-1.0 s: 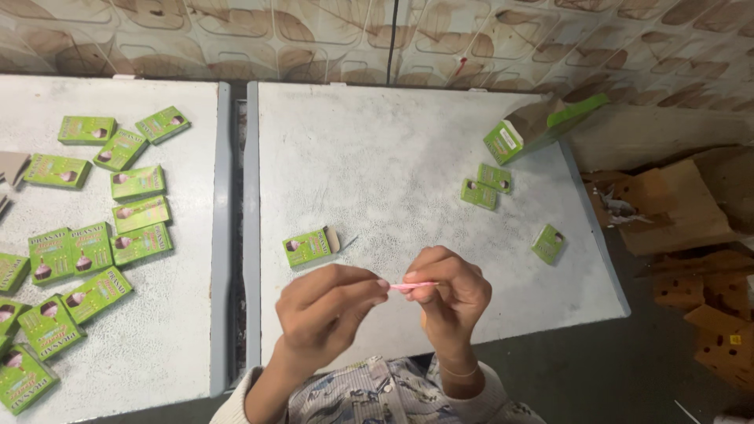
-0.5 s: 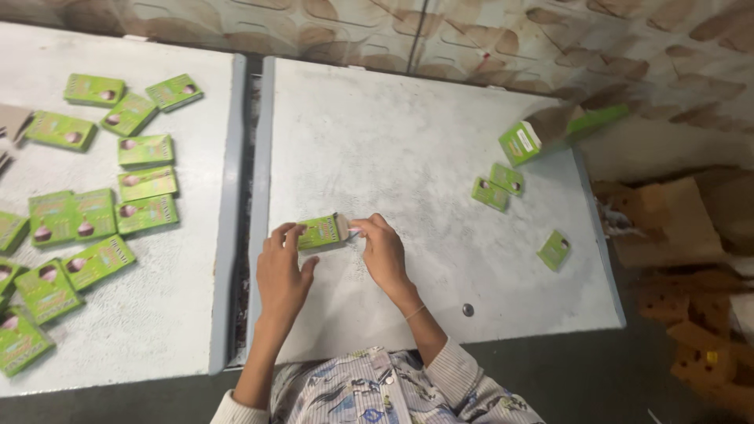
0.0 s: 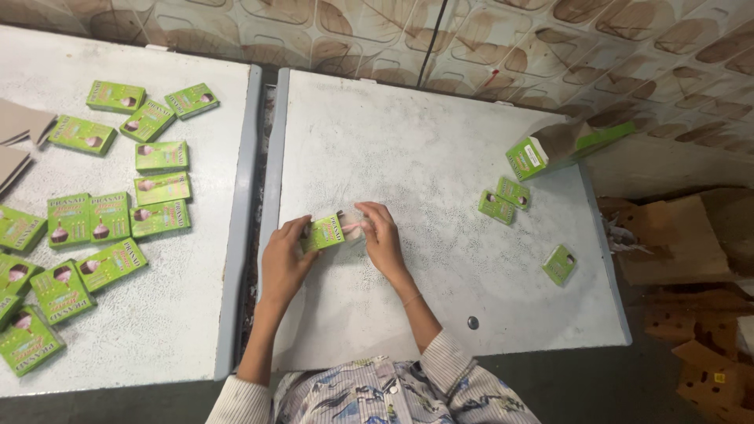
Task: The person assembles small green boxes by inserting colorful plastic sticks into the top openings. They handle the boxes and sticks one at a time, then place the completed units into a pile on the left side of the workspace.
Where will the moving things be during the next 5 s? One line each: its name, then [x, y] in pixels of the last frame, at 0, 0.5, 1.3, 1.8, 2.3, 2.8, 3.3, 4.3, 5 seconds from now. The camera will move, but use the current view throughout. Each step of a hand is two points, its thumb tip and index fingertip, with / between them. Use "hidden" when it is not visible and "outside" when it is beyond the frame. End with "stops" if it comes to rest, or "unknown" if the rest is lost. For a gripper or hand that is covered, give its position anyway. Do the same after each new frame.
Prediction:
small green box: [323, 232] [329, 234] [314, 253] [362, 247] [380, 252] [377, 255] [359, 244] [366, 249] [388, 268]
pink plastic stick: [352, 226] [519, 225] hidden hidden [418, 242] [405, 246] [373, 229] hidden hidden
pale blue plastic stick: [364, 246] [364, 246] [364, 246] hidden hidden hidden hidden [389, 246] hidden
left hand: [320, 253]/[310, 215] [328, 255]/[318, 217] [318, 273]/[303, 236] [362, 271]/[348, 236] [379, 282]/[366, 236] [375, 281]/[362, 237] [360, 273]/[339, 232] [364, 275]/[348, 238] [401, 285]/[385, 241]
right hand: [355, 225]/[350, 215] [414, 243]/[420, 227] [559, 239]/[568, 244] [469, 234]/[472, 230] [427, 243]/[427, 238] [411, 249]/[416, 226] [375, 252]/[374, 243] [388, 251]/[396, 226] [414, 252]/[410, 243]

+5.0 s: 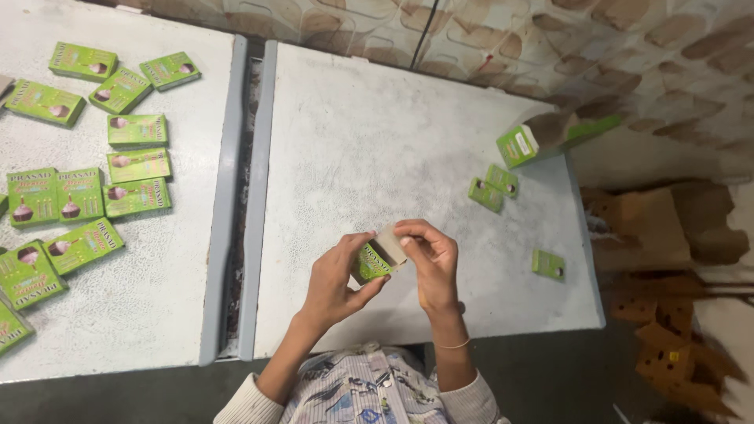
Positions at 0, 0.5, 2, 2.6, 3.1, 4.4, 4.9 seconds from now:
small green box: [373, 260] [367, 261] [373, 265] [149, 256] [109, 250] [36, 248] [36, 248]
small green box: [548, 264] [548, 264] [548, 264] [543, 259] [468, 236] [111, 254] [100, 252]
small green box: [502, 180] [502, 180] [502, 180] [502, 180] [502, 180] [100, 179] [0, 200]
left hand: [386, 277]/[370, 232] [378, 276]/[364, 238] [364, 285]/[363, 244] [154, 275]/[156, 246] [139, 268]/[130, 249] [142, 273]/[94, 261] [150, 276]/[96, 264]
right hand: [400, 243]/[395, 233] [388, 260]/[390, 238] [418, 282]/[423, 256] [523, 263]/[555, 260] [460, 254]/[485, 221] [127, 256]/[114, 215] [213, 273]/[200, 234]

